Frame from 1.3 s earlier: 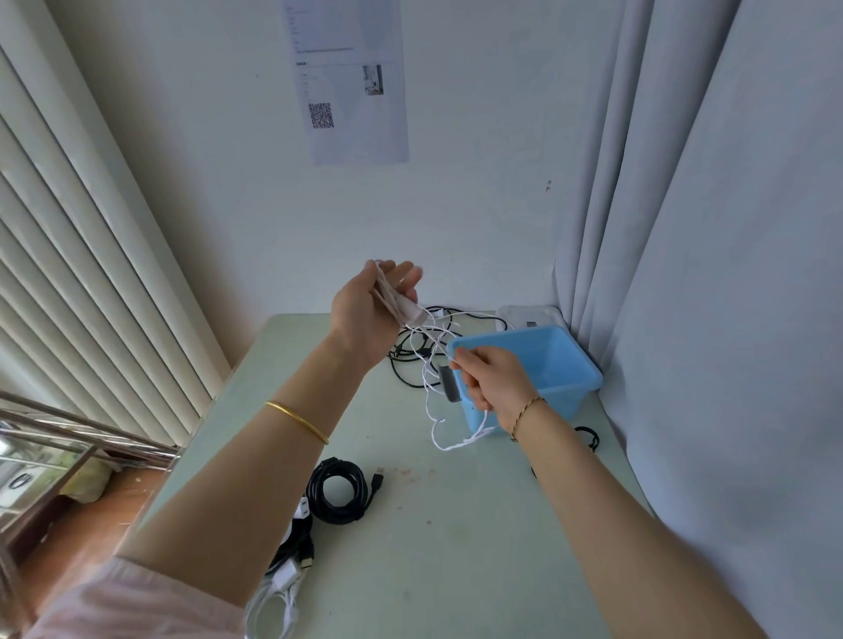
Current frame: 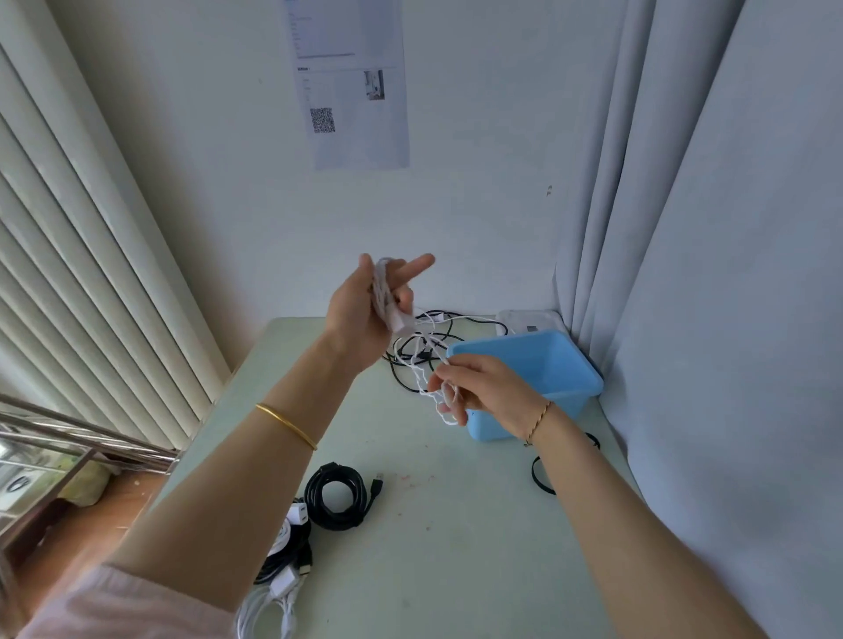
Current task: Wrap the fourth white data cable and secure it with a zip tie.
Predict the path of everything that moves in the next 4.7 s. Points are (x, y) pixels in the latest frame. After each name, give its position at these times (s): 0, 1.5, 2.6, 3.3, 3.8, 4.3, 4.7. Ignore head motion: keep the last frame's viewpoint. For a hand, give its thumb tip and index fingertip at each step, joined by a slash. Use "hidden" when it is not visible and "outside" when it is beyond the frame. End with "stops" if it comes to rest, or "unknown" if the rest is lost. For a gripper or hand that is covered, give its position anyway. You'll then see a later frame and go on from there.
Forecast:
white data cable: (395, 311) (411, 308) (431, 356) (398, 314) (427, 349) (367, 309) (366, 309)
left hand: (371, 254)/(406, 264) (409, 268)/(420, 269) (448, 319)/(473, 344) (407, 298)/(401, 282) (451, 329)/(447, 354) (345, 279)/(357, 293) (353, 274)/(360, 294)
right hand: (436, 369)/(434, 393) (432, 380)/(429, 392) (465, 337)/(463, 352) (424, 404)/(437, 405) (462, 311)/(454, 312) (481, 360)/(469, 366) (456, 437)/(451, 430)

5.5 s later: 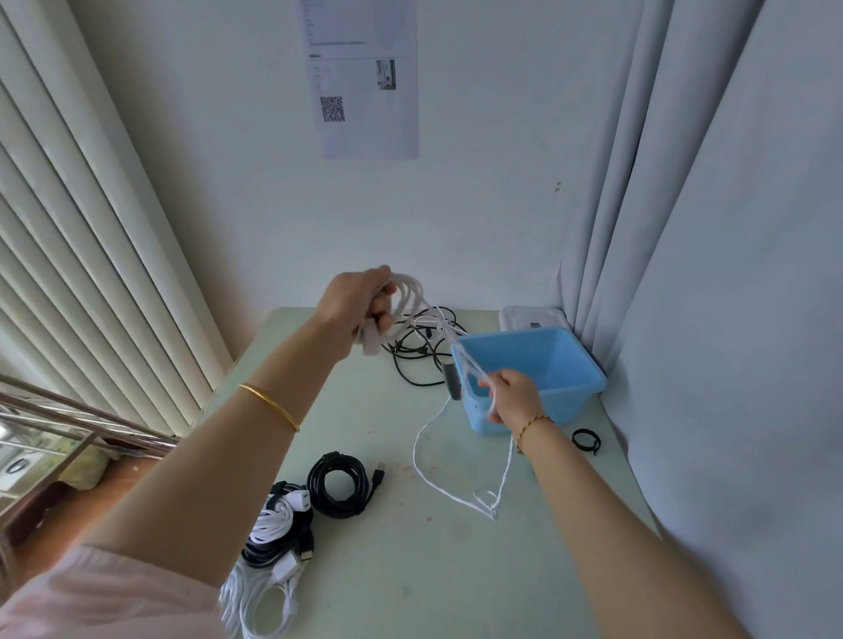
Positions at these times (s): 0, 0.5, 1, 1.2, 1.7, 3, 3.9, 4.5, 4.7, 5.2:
white data cable: (394, 308) (370, 266) (417, 299) (405, 280) (394, 280) (384, 281) (402, 278) (433, 332) (403, 313) (380, 284)
left hand: (388, 269)/(391, 292) (351, 234)/(363, 247) (413, 256)/(419, 279) (386, 242)/(414, 251) (409, 289)/(407, 270) (405, 289)/(408, 285) (378, 245)/(398, 258) (481, 357)/(443, 354) (417, 323)/(407, 333) (387, 284)/(387, 302)
right hand: (495, 379)/(480, 387) (507, 451)/(501, 463) (447, 332)/(431, 346) (434, 351)/(421, 370) (445, 384)/(426, 369) (438, 380)/(440, 388) (433, 395)/(423, 399) (500, 345)/(491, 327) (507, 330)/(501, 333) (500, 412)/(483, 422)

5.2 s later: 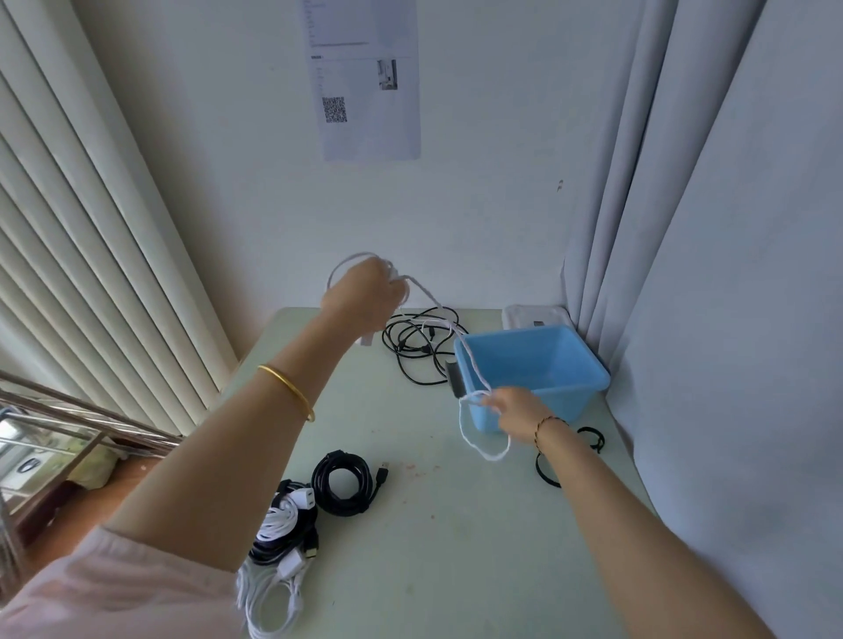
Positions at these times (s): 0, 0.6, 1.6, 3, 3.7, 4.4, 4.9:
white data cable: (382, 283) (415, 316) (424, 278) (412, 287) (348, 300) (309, 289) (375, 314)
blue plastic box: (531, 373) (531, 373) (531, 373) (531, 373) (470, 375) (425, 345) (425, 345)
left hand: (389, 283)/(389, 301) (413, 307)/(406, 319) (408, 251)/(420, 255) (424, 259)/(415, 286) (353, 270)/(348, 284) (329, 273)/(338, 274) (383, 288)/(348, 303)
right hand: (503, 410)/(486, 420) (426, 343)/(433, 339) (495, 335)/(481, 341) (460, 305)/(463, 330) (421, 217)/(410, 238) (347, 381)/(338, 391) (403, 296)/(394, 304)

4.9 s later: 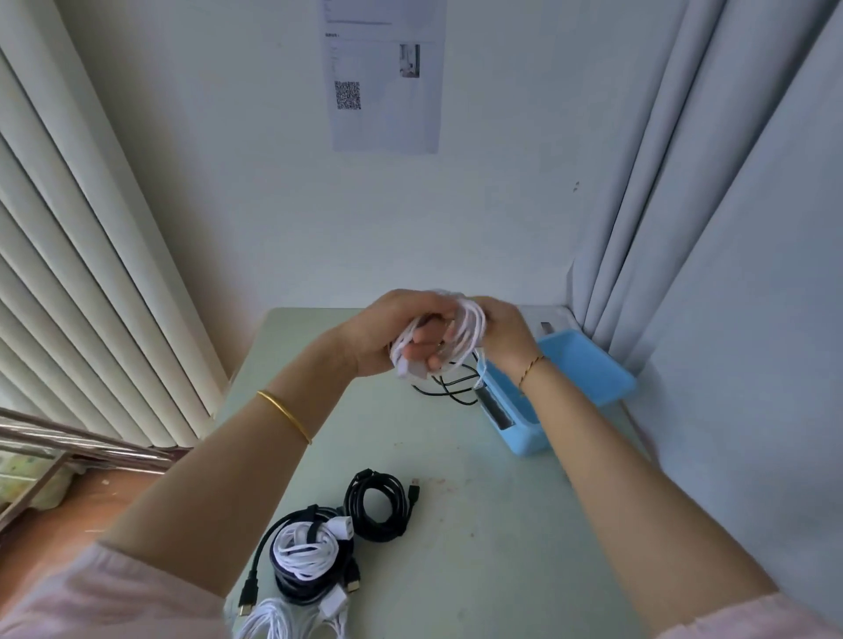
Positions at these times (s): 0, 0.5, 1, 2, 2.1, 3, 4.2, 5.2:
white data cable: (439, 335) (383, 303) (434, 341) (385, 273) (386, 273) (423, 326) (422, 340) (388, 280)
loose thin black cable: (450, 378) (436, 370) (435, 386) (431, 369) (435, 394) stops
left hand: (461, 309)/(425, 328) (403, 291)/(403, 304) (457, 306)/(443, 324) (371, 240)/(386, 247) (374, 241)/(387, 248) (422, 291)/(426, 306) (445, 296)/(438, 329) (410, 278)/(423, 279)
right hand: (459, 312)/(448, 320) (436, 369)/(431, 378) (459, 279)/(458, 292) (467, 187)/(459, 194) (464, 154)/(456, 162) (491, 317)/(527, 268) (481, 268)/(450, 269) (436, 347)/(432, 356)

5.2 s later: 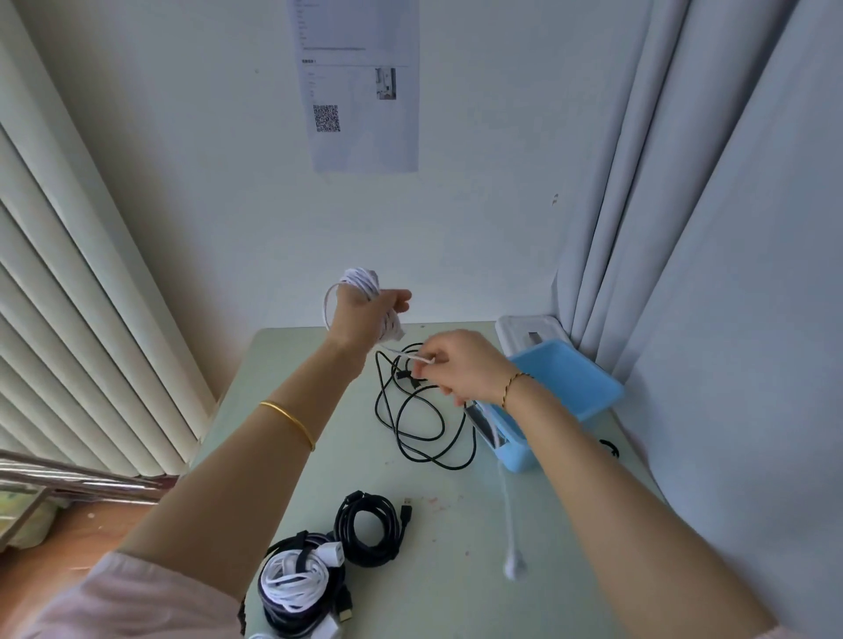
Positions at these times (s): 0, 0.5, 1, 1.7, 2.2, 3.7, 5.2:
white data cable: (369, 300) (433, 349) (398, 320) (442, 362) (458, 376) (567, 445) (534, 457)
left hand: (391, 297)/(404, 298) (453, 319)/(449, 334) (395, 281)/(406, 291) (438, 284)/(449, 354) (454, 297)/(479, 365) (564, 415)/(560, 420) (526, 431)/(528, 434)
right hand: (418, 365)/(416, 375) (462, 303)/(444, 298) (429, 388)/(421, 399) (431, 339)/(435, 323) (445, 331)/(453, 324) (567, 406)/(567, 417) (609, 444)/(599, 448)

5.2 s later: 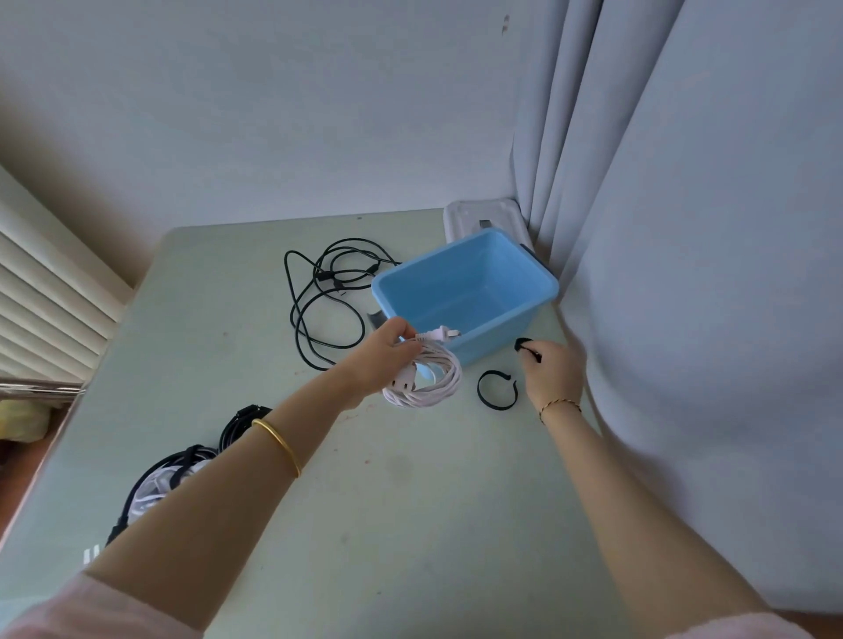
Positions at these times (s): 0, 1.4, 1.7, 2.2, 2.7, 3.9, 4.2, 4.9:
white data cable: (424, 372) (406, 384) (404, 381) (396, 377) (400, 371) (411, 361) stops
black cable tie: (527, 349) (421, 382) (417, 368) (408, 363) (409, 362) (429, 341) (432, 340) (406, 332)
left hand: (419, 343)/(419, 346) (403, 347)/(408, 345) (408, 345)/(410, 344) (407, 339)/(403, 336) (401, 330)/(389, 300) (406, 330)/(408, 337) (408, 331)/(407, 337) (401, 317)/(393, 333)
right hand: (531, 349)/(522, 353) (420, 365)/(414, 370) (407, 354)/(409, 354) (414, 351)/(424, 345) (417, 328)/(427, 345) (431, 315)/(429, 322) (423, 319)/(409, 319) (409, 294)/(407, 312)

